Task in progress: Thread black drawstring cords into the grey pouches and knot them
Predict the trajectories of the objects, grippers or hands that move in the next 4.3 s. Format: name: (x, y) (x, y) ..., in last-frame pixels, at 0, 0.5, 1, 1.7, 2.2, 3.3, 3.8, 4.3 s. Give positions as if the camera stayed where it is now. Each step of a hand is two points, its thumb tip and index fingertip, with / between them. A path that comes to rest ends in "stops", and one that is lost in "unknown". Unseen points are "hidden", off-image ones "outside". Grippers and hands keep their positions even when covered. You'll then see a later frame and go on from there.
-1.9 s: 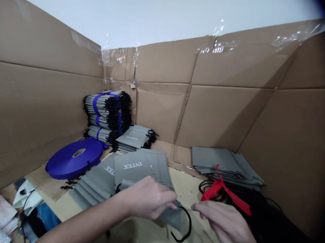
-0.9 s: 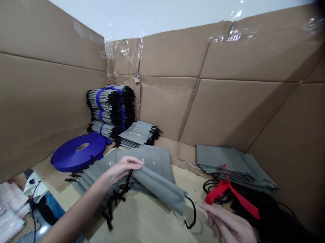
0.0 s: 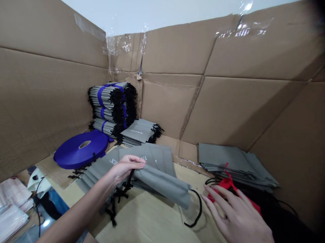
black drawstring cord: (201, 206) (183, 188) (200, 195) (196, 189) (200, 191) (204, 194) (204, 197) (203, 192)
thin metal threading needle: (222, 207) (234, 210) hidden hidden hidden (192, 184) (190, 189) (195, 186)
left hand: (147, 166)/(146, 163) (153, 174)/(151, 170) (148, 172)/(147, 168) (143, 165)/(142, 161) (141, 168)/(141, 166) (145, 170)/(143, 166) (144, 172)/(142, 170) (146, 169)/(143, 167)
right hand: (206, 201)/(206, 188) (182, 185)/(180, 183) (187, 184)/(183, 182) (203, 192)/(196, 185) (210, 190)/(200, 191) (216, 199)/(197, 187) (216, 200)/(196, 191) (222, 199)/(201, 191)

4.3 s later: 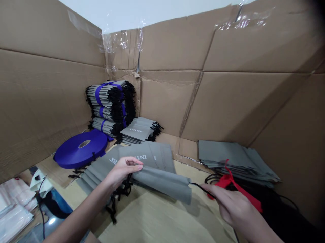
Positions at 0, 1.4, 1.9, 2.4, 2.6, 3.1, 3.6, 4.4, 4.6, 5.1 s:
black drawstring cord: (203, 188) (198, 193) (196, 195) (201, 199) (200, 204) (200, 194) (197, 195) (201, 192) (199, 194) (197, 202)
thin metal threading needle: (194, 183) (190, 186) (188, 186) (191, 190) (188, 195) (192, 188) (188, 186) hidden hidden hidden
left hand: (145, 167)/(142, 165) (145, 167)/(143, 167) (147, 169)/(144, 167) (145, 167)/(144, 162) (145, 167)/(142, 161) (145, 168)/(144, 164) (145, 168)/(143, 164) (147, 171)/(147, 173) (149, 171)/(149, 173) (148, 166)/(149, 168)
right hand: (221, 195)/(200, 187) (213, 195)/(194, 187) (212, 197)/(191, 189) (215, 196)/(193, 191) (212, 200)/(191, 196) (212, 197)/(196, 189) (208, 195)/(194, 190) (215, 188)/(197, 189) (209, 190)/(194, 189) (202, 189)/(202, 202)

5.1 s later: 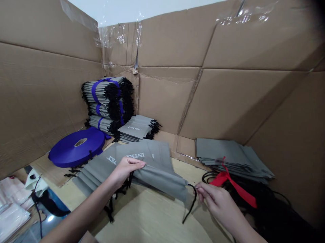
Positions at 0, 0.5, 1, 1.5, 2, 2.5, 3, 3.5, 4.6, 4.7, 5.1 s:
grey fabric pouch: (161, 182) (167, 185) (173, 177) (172, 179) (170, 172) (171, 175) (170, 179) (172, 179) (176, 173) stops
black drawstring cord: (194, 199) (198, 204) (201, 204) (194, 205) (188, 207) (191, 209) (200, 219) (198, 219) (198, 214) (198, 214) (196, 217)
thin metal threading needle: hidden hidden (151, 161) (151, 163) (149, 165) (148, 165) (149, 170) (150, 163) (156, 149) stops
left hand: (146, 164)/(147, 166) (151, 166)/(150, 166) (152, 156)/(149, 162) (152, 158)/(147, 162) (149, 159)/(143, 162) (147, 160)/(142, 161) (150, 168)/(146, 166) (145, 162)/(144, 157) (140, 159)/(144, 155) (145, 162)/(146, 157) (153, 173)/(149, 170)
right hand: (200, 186)/(199, 199) (200, 190)/(200, 200) (196, 183)/(195, 187) (196, 188)/(199, 192) (194, 187)/(198, 191) (196, 185)/(197, 192) (196, 186)/(196, 190) (197, 186)/(195, 186) (197, 189)/(195, 180) stops

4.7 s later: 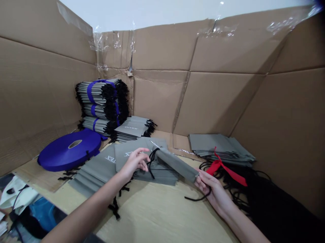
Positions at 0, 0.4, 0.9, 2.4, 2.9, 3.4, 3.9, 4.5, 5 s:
grey fabric pouch: (177, 165) (177, 165) (183, 167) hidden (184, 169) (183, 171) stops
black drawstring cord: (201, 198) (201, 198) (207, 196) (220, 196) (218, 198) (219, 200) (219, 198) (226, 196) (222, 199)
thin metal threading needle: (155, 144) (155, 143) (157, 147) hidden (156, 156) (155, 160) (154, 162) (212, 173) (209, 176)
left hand: (148, 155)/(148, 151) (157, 164)/(152, 163) (147, 151)/(146, 152) (150, 154)/(150, 156) (153, 155)/(153, 159) (152, 158)/(152, 157) (132, 139)/(139, 144) (167, 166)/(160, 173) (165, 170)/(159, 176)
right hand: (198, 174)/(194, 168) (198, 173)/(194, 168) (205, 172)/(201, 166) unknown

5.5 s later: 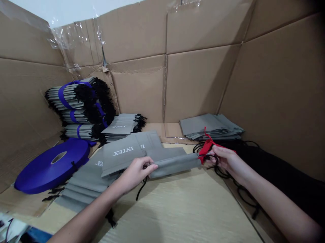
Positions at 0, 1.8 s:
grey fabric pouch: (173, 163) (174, 172)
black drawstring cord: (215, 163) (153, 189)
left hand: (158, 166)/(153, 172) (158, 180)/(153, 186)

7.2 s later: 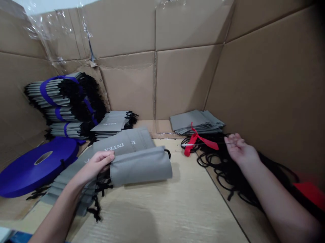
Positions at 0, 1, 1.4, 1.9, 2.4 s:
grey fabric pouch: (141, 167) (142, 168) (141, 166) (155, 167) (159, 169)
black drawstring cord: (169, 153) (175, 163) (176, 152) (181, 150) (186, 150)
left hand: (114, 154)/(105, 164) (118, 149)/(112, 159) (115, 148)/(109, 158) (124, 160)/(126, 155) (122, 169)/(126, 161)
right hand: (234, 141)/(236, 136) (183, 153)/(181, 152) (178, 151)/(176, 153) (187, 145)/(184, 144) (191, 147)/(189, 148)

